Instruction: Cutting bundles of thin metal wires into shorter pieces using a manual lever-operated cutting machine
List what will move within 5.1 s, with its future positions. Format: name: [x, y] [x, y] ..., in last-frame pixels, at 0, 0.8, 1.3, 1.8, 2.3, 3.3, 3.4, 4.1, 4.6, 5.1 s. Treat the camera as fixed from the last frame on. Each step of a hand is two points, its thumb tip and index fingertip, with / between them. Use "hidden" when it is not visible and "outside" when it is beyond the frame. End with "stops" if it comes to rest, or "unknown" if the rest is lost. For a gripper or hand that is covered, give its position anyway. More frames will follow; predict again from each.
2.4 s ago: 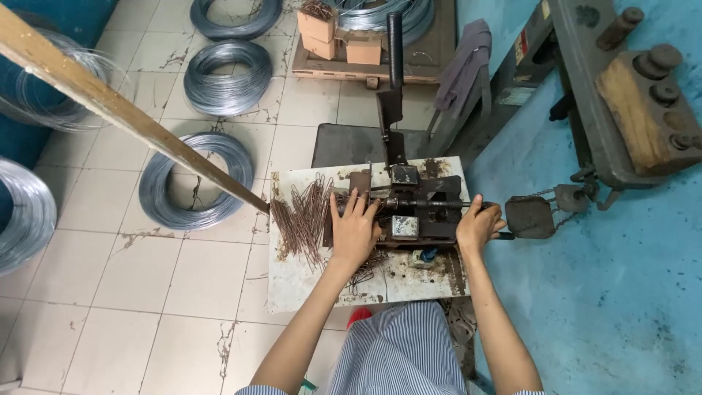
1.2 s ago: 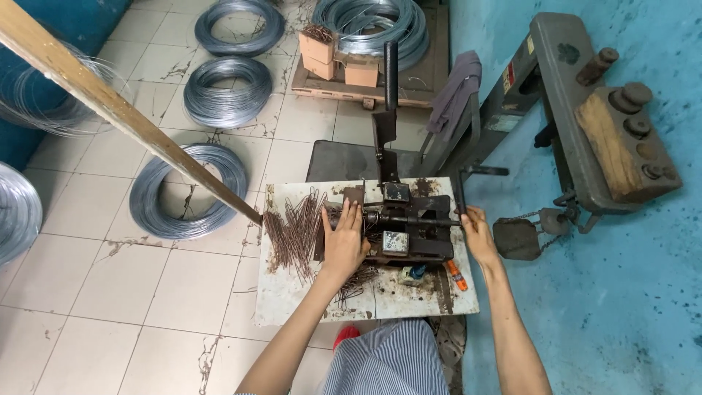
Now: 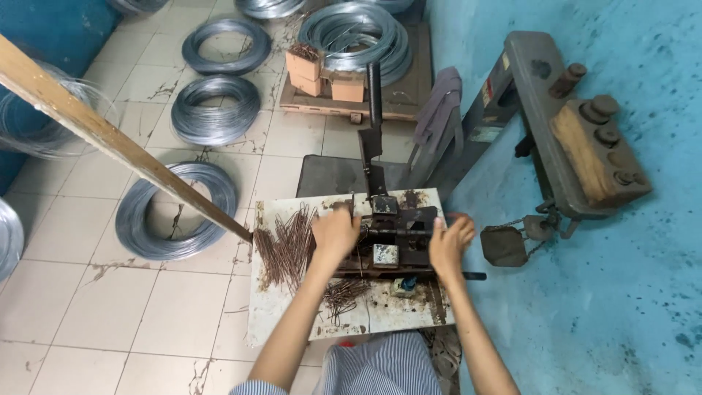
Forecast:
black hinged lever with handle: [373, 129] [379, 154] [394, 242] [391, 258] [391, 260] [387, 248] stops
black crank handle: [454, 250] [444, 246] [444, 246] [444, 246] [444, 246] [446, 259] [450, 266] [470, 219] [451, 202] [447, 247]
left hand: [362, 221]/[349, 225] [386, 168]/[364, 155] [428, 256]/[425, 257] [413, 310]/[414, 304] [465, 302]/[453, 277] [428, 277]/[422, 260] [428, 276]/[423, 260] [431, 282]/[424, 265] [424, 274]/[421, 260] [419, 276]/[420, 260]
right hand: [439, 221]/[458, 219] [402, 231]/[415, 219] [411, 232]/[421, 223] [415, 228]/[420, 225] [421, 230]/[420, 228] [450, 281]/[451, 282] [460, 307]/[458, 294] [504, 220]/[500, 202] [457, 193]/[464, 164] [453, 287]/[444, 257]

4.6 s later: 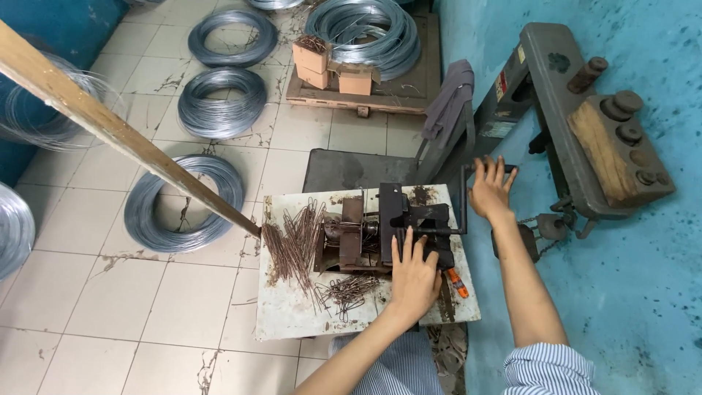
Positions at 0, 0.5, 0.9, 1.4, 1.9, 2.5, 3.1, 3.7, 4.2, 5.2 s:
black crank handle: [464, 200] [457, 244] [465, 266] [483, 237] [463, 202] [466, 238] [459, 236] [454, 223] [455, 223] [474, 259]
left hand: [436, 273]/[434, 259] [431, 276]/[432, 259] [428, 277]/[431, 260] [413, 280]/[432, 264] [431, 278]/[434, 260] [428, 273]/[428, 257] [421, 274]/[430, 261] [461, 287]/[457, 282] [454, 299]/[443, 292] [460, 308]/[448, 291]
right hand: [469, 190]/[477, 160] [462, 285]/[454, 255] [480, 310]/[468, 299] [525, 251]/[517, 230] [466, 184]/[478, 160] [456, 251]/[455, 235] [470, 250]/[469, 243] [459, 232]/[463, 226] [457, 252]/[458, 221] [510, 303]/[500, 294]

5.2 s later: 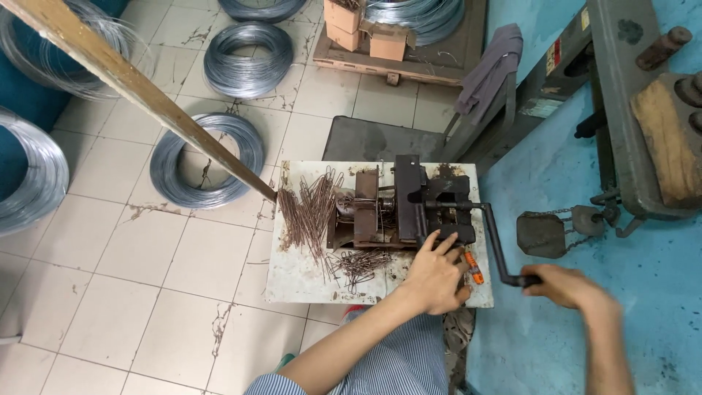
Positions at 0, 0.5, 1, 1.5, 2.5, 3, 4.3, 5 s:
black crank handle: [496, 244] [500, 172] [485, 169] [479, 200] [477, 221] [480, 221] [500, 173] [479, 222]
left hand: [475, 293]/[462, 274] [474, 300]/[463, 276] [468, 293]/[462, 268] [474, 289]/[461, 270] [470, 286]/[446, 293] [475, 291]/[461, 285] [471, 293]/[447, 288] [465, 286]/[450, 270]
right hand: [527, 293]/[518, 282] [531, 144]/[549, 126] [492, 158]/[513, 117] [472, 208]/[478, 180] [474, 250]/[476, 238] [477, 250]/[476, 238] [515, 150]/[543, 123] [476, 252]/[475, 242]

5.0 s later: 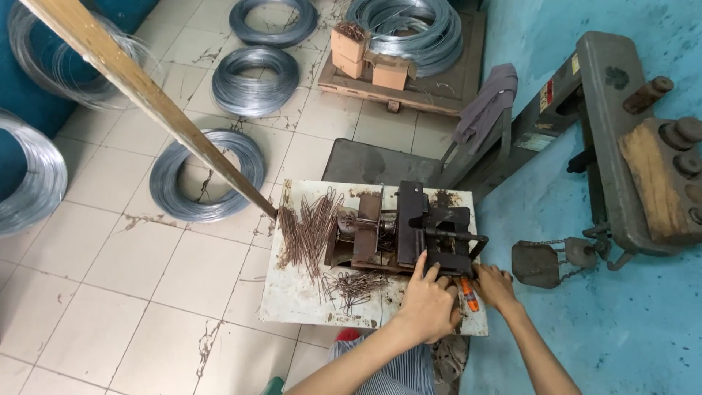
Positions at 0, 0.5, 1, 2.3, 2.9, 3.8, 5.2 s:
black hinged lever with handle: [419, 244] [419, 246] [418, 246] [420, 244] [418, 246] [420, 249] [415, 128]
black crank handle: [476, 250] [500, 269] [501, 213] [476, 247] [476, 257] [484, 255] [484, 255]
left hand: [462, 314]/[447, 298] [466, 324]/[445, 311] [460, 336]/[432, 327] [457, 310]/[451, 286] [455, 307]/[451, 288] [447, 289]/[457, 268] [383, 211]/[377, 196]
right hand: [472, 280]/[471, 270] [541, 313]/[532, 299] [534, 199]/[537, 191] [471, 273]/[473, 261] [463, 298]/[471, 278] [428, 300]/[456, 283] [409, 104]/[429, 91]

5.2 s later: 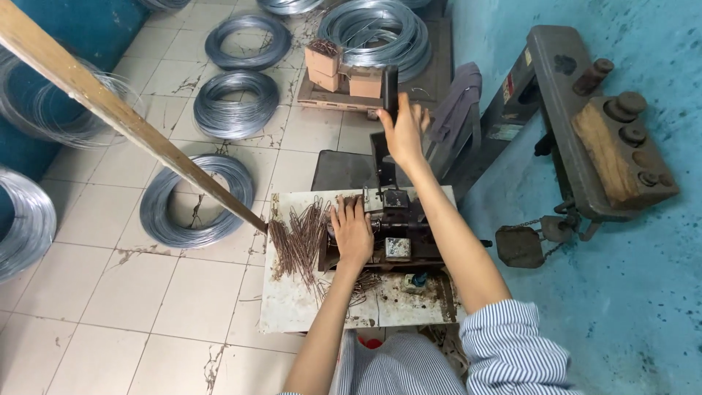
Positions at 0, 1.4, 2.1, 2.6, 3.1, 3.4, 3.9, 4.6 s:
black crank handle: [460, 232] [462, 233] [474, 223] [468, 236] stops
right hand: [379, 110]/[396, 96] [458, 213]/[454, 223] [471, 212]/[479, 207] [371, 235]/[370, 221] [373, 234]/[372, 224] [373, 230]/[374, 225] [379, 217]/[375, 216] [373, 226]/[373, 220]

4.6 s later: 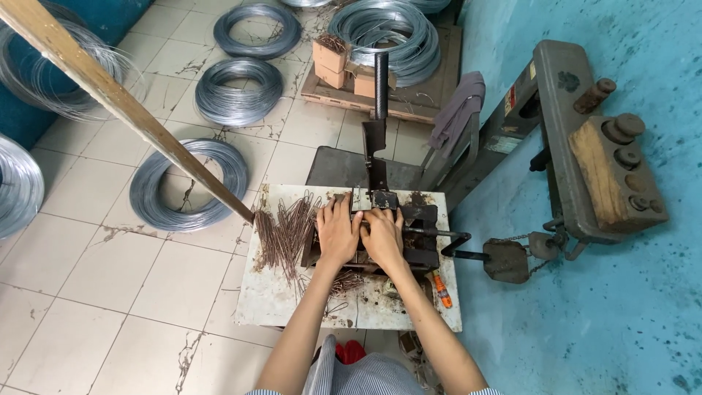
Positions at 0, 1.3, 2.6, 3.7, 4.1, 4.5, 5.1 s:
thin bent copper-coloured wire piece: hidden hidden [264, 233] [256, 230] [299, 216] [353, 229] [361, 224]
left hand: [361, 211]/[350, 196] [359, 214]/[349, 193] [277, 247]/[267, 237] [255, 226]/[255, 224] [285, 210]/[287, 207] [330, 231]/[330, 224] [327, 249]/[329, 241]
right hand: [360, 225]/[360, 219] [364, 220]/[364, 219] [289, 271]/[292, 259] [288, 267]/[279, 260] [315, 249]/[321, 224] [384, 237]/[375, 233] [392, 231]/[387, 229]

